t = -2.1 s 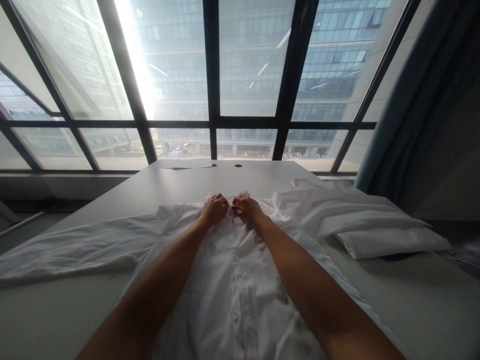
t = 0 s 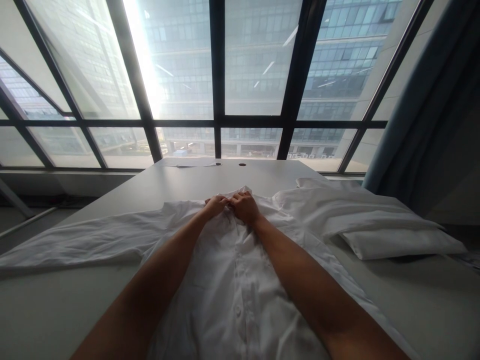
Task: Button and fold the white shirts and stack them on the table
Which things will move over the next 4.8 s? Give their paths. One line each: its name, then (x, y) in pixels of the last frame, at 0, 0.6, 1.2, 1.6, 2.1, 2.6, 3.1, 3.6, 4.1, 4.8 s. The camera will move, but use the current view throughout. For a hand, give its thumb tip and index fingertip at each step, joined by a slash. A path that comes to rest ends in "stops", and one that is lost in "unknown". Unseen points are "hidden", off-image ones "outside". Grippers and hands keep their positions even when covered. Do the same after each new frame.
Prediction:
left hand: (227, 200)/(229, 206) (232, 202)/(231, 205) (232, 203)/(231, 204) (233, 204)/(232, 201) (233, 204)/(232, 204) (233, 205)/(231, 206) (234, 203)/(232, 205) (229, 201)/(228, 199) (219, 201)/(222, 199) (218, 189)/(219, 187)
right hand: (229, 204)/(228, 202) (233, 204)/(230, 201) (235, 203)/(233, 205) (235, 203)/(233, 204) (235, 202)/(234, 204) (236, 204)/(233, 205) (237, 203)/(234, 203) (243, 198)/(242, 192) (247, 196)/(245, 192) (250, 197)/(248, 192)

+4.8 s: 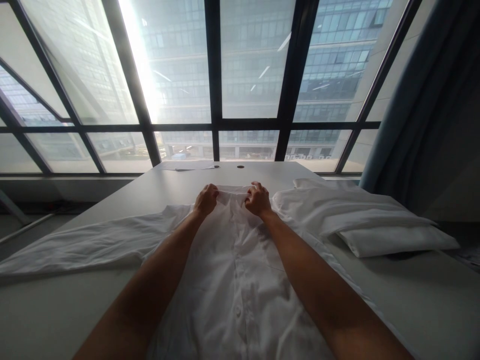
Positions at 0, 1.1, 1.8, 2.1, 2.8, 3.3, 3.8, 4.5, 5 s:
white long-sleeved button-up shirt: (235, 270) (236, 270) (236, 263) (240, 263) stops
left hand: (216, 191)/(217, 190) (225, 208)/(224, 205) (234, 214)/(228, 206) (229, 213)/(231, 209) (231, 213)/(233, 213) stops
right hand: (249, 199)/(246, 194) (235, 207)/(235, 202) (234, 211)/(242, 204) (238, 210)/(240, 209) (238, 215)/(240, 216) stops

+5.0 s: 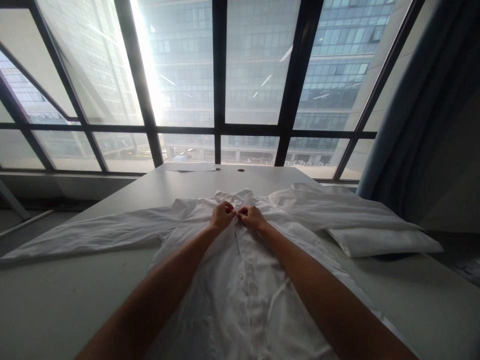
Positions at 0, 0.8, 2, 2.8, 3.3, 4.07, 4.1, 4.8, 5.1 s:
left hand: (234, 212)/(234, 210) (237, 214)/(236, 212) (236, 217)/(236, 215) (235, 218)/(238, 215) (236, 217)/(237, 214) (234, 218)/(237, 216) (234, 218)/(237, 216) (233, 220)/(236, 223) (233, 222)/(234, 226)

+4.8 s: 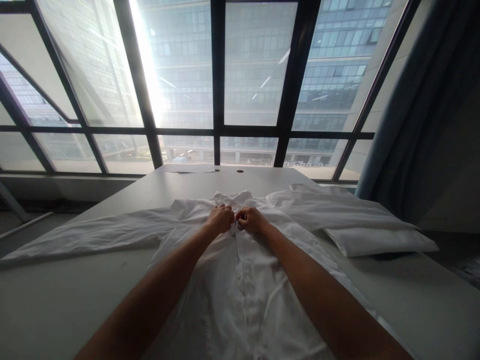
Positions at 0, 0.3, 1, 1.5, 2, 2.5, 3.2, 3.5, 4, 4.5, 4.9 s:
left hand: (231, 220)/(234, 223) (231, 223)/(232, 226) (234, 221)/(233, 226) (233, 220)/(236, 223) (235, 221)/(236, 222) (235, 220)/(235, 220) (234, 215)/(235, 215) (235, 215)/(237, 215) (236, 213)/(237, 214) (233, 217)/(235, 218) (232, 217)/(233, 218)

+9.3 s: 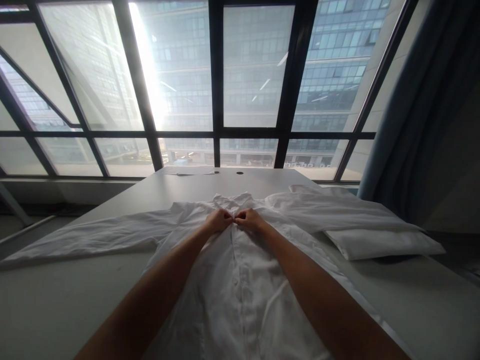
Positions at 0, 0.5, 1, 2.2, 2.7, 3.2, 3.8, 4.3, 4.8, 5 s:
white long-sleeved button-up shirt: (235, 261) (235, 262) (235, 261) (237, 261) (234, 260) (234, 263) (236, 268) (236, 274) (236, 281) (237, 281)
left hand: (232, 219)/(231, 221) (232, 219)/(232, 219) (233, 220)/(233, 219) (230, 219)/(230, 217) (226, 206)/(224, 203) (224, 210)/(221, 202) (229, 241)/(230, 233) (231, 264)/(233, 265) (229, 277)/(233, 274) (229, 273)/(231, 270)

